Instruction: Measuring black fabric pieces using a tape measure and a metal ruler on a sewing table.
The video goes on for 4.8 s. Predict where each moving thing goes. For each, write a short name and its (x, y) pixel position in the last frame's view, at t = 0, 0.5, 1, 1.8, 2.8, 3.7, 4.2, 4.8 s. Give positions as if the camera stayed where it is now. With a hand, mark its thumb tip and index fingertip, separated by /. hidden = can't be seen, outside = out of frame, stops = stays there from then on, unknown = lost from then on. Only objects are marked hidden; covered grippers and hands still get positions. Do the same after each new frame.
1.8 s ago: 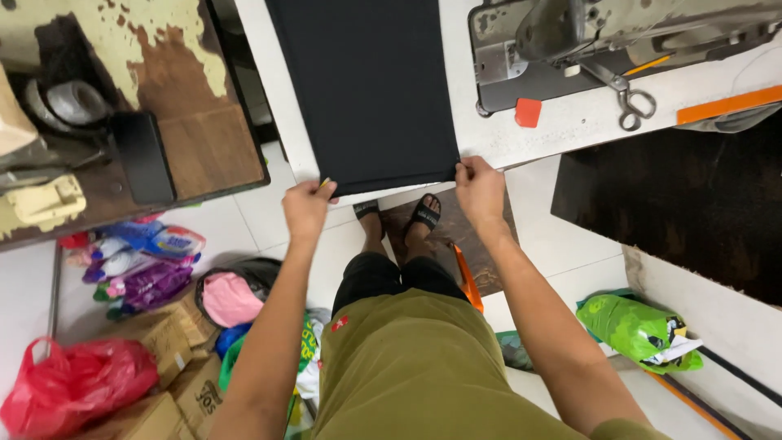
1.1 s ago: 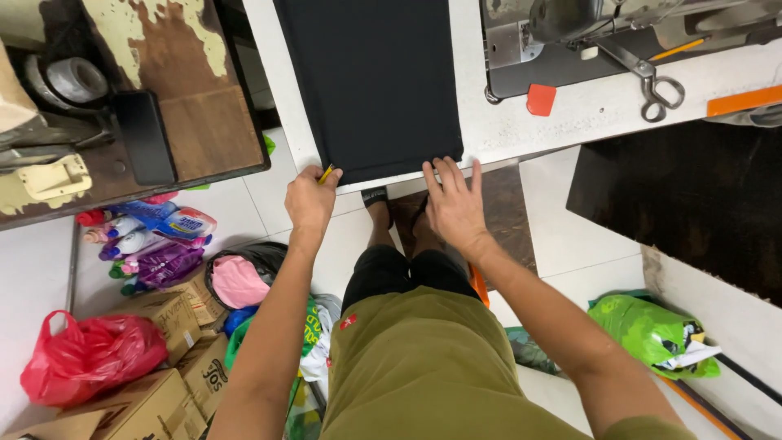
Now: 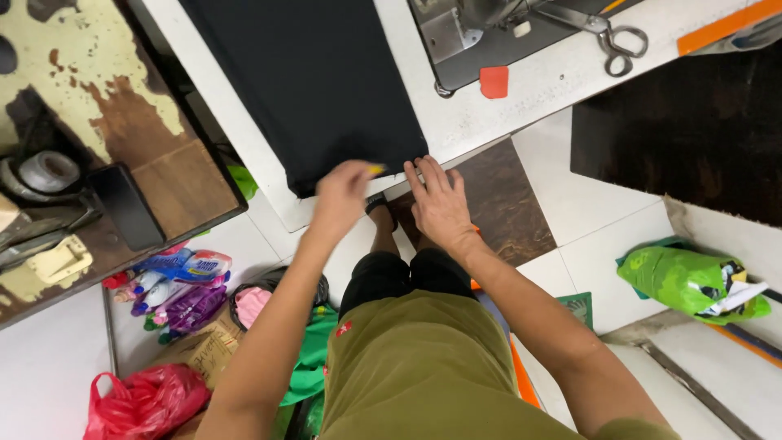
yellow tape measure: (374, 170) (410, 154) (357, 166) (351, 181) (350, 173) (337, 187) (337, 185) (343, 179)
left hand: (365, 171)/(369, 171) (410, 155)/(407, 153) (333, 172)/(329, 167) (303, 178)/(297, 182) (301, 183)/(292, 188) (283, 195)/(284, 191) (281, 194)/(288, 196) (285, 190)/(291, 192)

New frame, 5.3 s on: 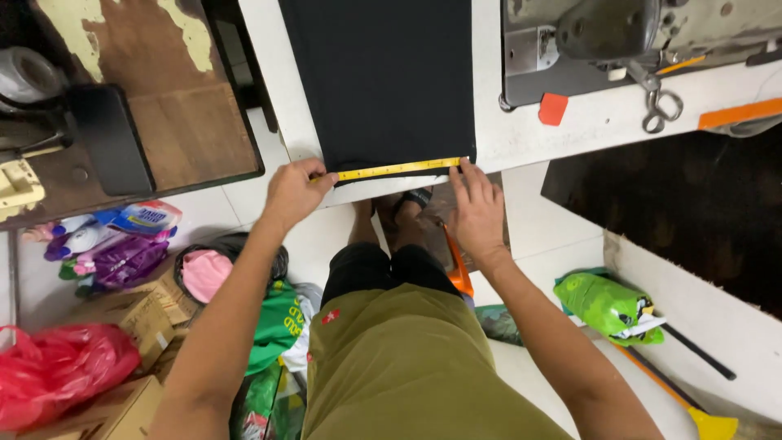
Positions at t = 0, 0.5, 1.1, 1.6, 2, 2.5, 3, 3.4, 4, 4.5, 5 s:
black trousers: (385, 76) (385, 76) outside outside outside (408, 20) (435, 23) (416, 11) (410, 58) (408, 85) (406, 93)
yellow tape measure: (391, 170) (398, 182) (389, 188) (390, 183) (373, 187) (386, 189) (390, 184) (411, 176) (462, 177) (468, 166) (460, 166)
left hand: (337, 179)/(328, 177) (343, 198)/(332, 198) outside outside outside outside outside (410, 144)/(404, 102) (481, 121)/(500, 79) (379, 173)/(370, 138) (446, 176)/(444, 167)
right hand: (460, 208)/(452, 166) (453, 217)/(454, 174) (448, 212)/(455, 181) (457, 214)/(459, 176) (453, 208)/(457, 179) (450, 217)/(457, 174) (459, 213)/(462, 170) (473, 208)/(471, 166) (476, 206)/(476, 168) (487, 202)/(481, 163) (489, 200)/(478, 163)

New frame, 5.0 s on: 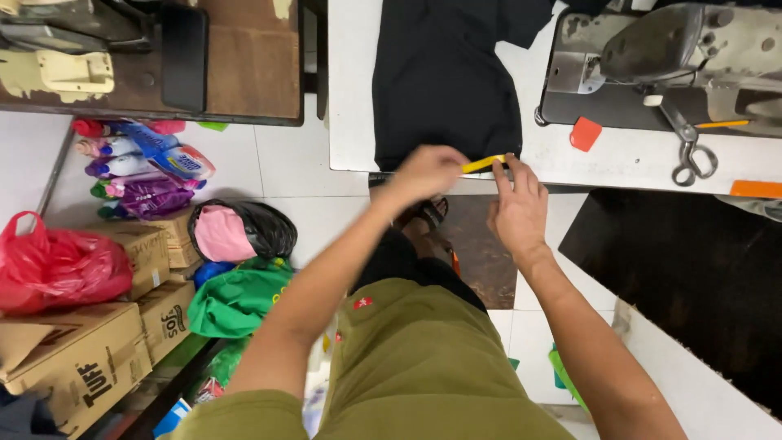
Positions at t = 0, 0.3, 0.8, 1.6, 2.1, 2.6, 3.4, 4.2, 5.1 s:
yellow tape measure: (479, 164) (433, 157) (439, 159) (441, 157) (428, 153) (429, 154) (438, 153) (445, 158) (431, 153)
left hand: (463, 168)/(464, 161) (377, 153)/(376, 151) (372, 161)/(378, 152) (395, 154)/(401, 152) (506, 160)/(502, 151) (506, 157)/(500, 153) (509, 152)/(506, 155) (444, 156)/(435, 159) (364, 148)/(370, 148)
right hand: (498, 206)/(496, 164) (496, 206)/(494, 162) (489, 208)/(496, 165) (498, 199)/(511, 158) (514, 160)/(525, 153) (524, 161)/(521, 164) (518, 185)/(518, 165) (499, 197)/(504, 157) (497, 193)/(499, 153)

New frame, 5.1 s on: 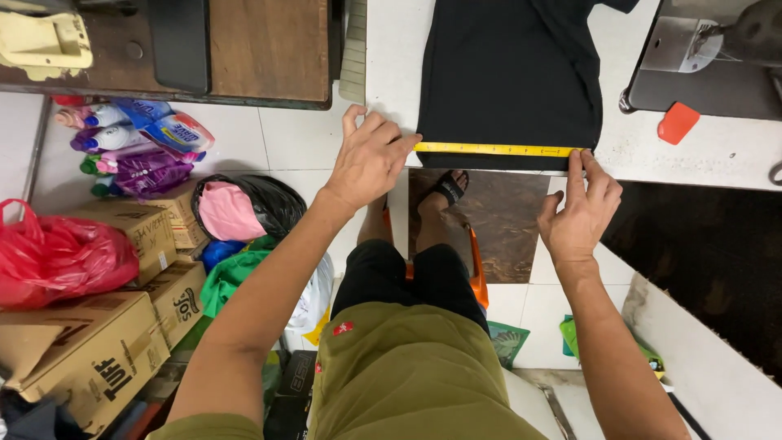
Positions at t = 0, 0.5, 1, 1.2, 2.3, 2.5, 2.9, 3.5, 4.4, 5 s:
black trousers: (513, 73) (513, 73) (513, 73) (513, 73) (508, 74) (508, 76) (510, 70) (509, 50) stops
yellow tape measure: (489, 149) (488, 149) (488, 149) (489, 149) (452, 144) (442, 146) (429, 145) (432, 146) (491, 144) (483, 149)
orange tailor's chalk: (677, 123) (677, 123) (677, 123) (677, 123) (677, 123) (677, 123) (677, 123) (677, 123) (675, 149) (572, 194)
left hand: (407, 144)/(415, 144) (407, 145)/(416, 137) (404, 148)/(414, 145) (403, 148)/(414, 145) (407, 149)/(418, 148) (407, 149)/(416, 149) (404, 148)/(415, 148) (560, 142)/(557, 136) (570, 157)/(565, 153) (568, 155)/(565, 151)
right hand: (561, 196)/(573, 151) (562, 196)/(573, 152) (560, 195)/(572, 152) (561, 196)/(572, 152) (473, 152)/(486, 148) (459, 151)/(483, 148) (436, 153)/(483, 148) (465, 170)/(483, 156) (661, 153)/(673, 148) (582, 199)/(586, 203)

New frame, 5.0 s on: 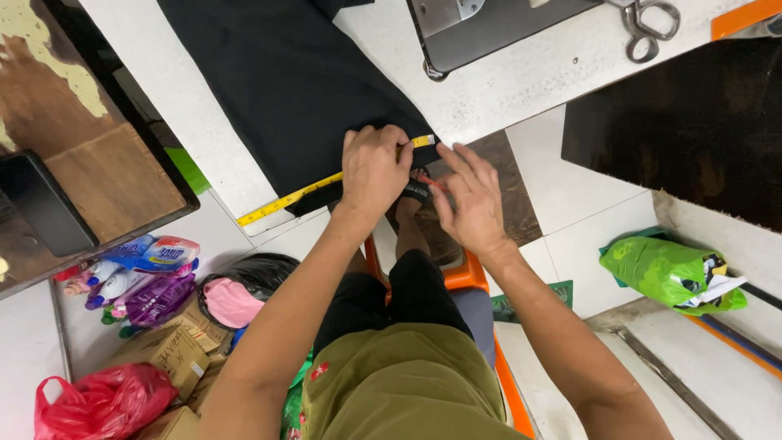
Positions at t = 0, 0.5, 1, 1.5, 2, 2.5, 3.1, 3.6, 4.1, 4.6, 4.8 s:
yellow tape measure: (325, 182) (325, 180) (326, 179) (325, 181) (320, 185) (317, 186) (314, 186) (302, 131) (274, 176) (263, 180) (257, 180)
orange tailor's chalk: (428, 181) (460, 182) (464, 161) (453, 183) (445, 166) (437, 149) (421, 144) (408, 144) (402, 181) (287, 237) (288, 244)
left hand: (410, 145)/(402, 145) (411, 142)/(403, 145) (411, 142)/(401, 143) (410, 141)/(401, 144) (393, 147)/(387, 147) (395, 148)/(387, 149) (394, 146)/(384, 150) (381, 74)/(372, 63) (340, 122)/(336, 119) (254, 187)/(256, 189) (249, 188)/(251, 189)
right hand: (430, 184)/(437, 186) (464, 157)/(460, 152) (454, 153)/(448, 115) (452, 157)/(442, 138) (429, 179)/(414, 143) (428, 155)/(431, 126) (417, 141)/(422, 146) (404, 145)/(408, 152) (393, 181)/(397, 187) (278, 243)/(285, 239) (278, 250)/(286, 247)

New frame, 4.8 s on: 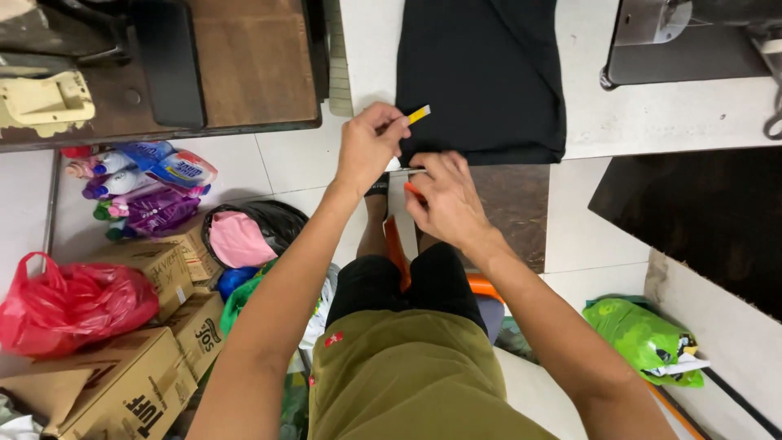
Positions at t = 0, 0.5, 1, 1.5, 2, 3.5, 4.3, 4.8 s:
black trousers: (479, 76) (479, 76) (479, 76) (479, 76) (480, 78) (487, 75) (486, 91) (487, 90)
yellow tape measure: (415, 116) (411, 141) (406, 139) (394, 140) (402, 162) hidden (418, 149) (422, 155)
orange tailor's chalk: (412, 189) (406, 198) (400, 206) (452, 130) (435, 153) (439, 159) (438, 161) (439, 167)
left hand: (404, 121)/(405, 122) (399, 147)/(401, 143) (392, 144)/(395, 144) (391, 154)/(391, 123) (394, 159)/(406, 151) (393, 179)/(406, 170) (411, 148)/(413, 128) (414, 157)/(408, 155)
right hand: (406, 191)/(416, 191) (406, 201)/(413, 199) (401, 206)/(405, 205) (427, 132)/(435, 125) (421, 157)/(423, 135) (415, 165)/(432, 145) (412, 177)/(434, 144) (416, 169)/(427, 149)

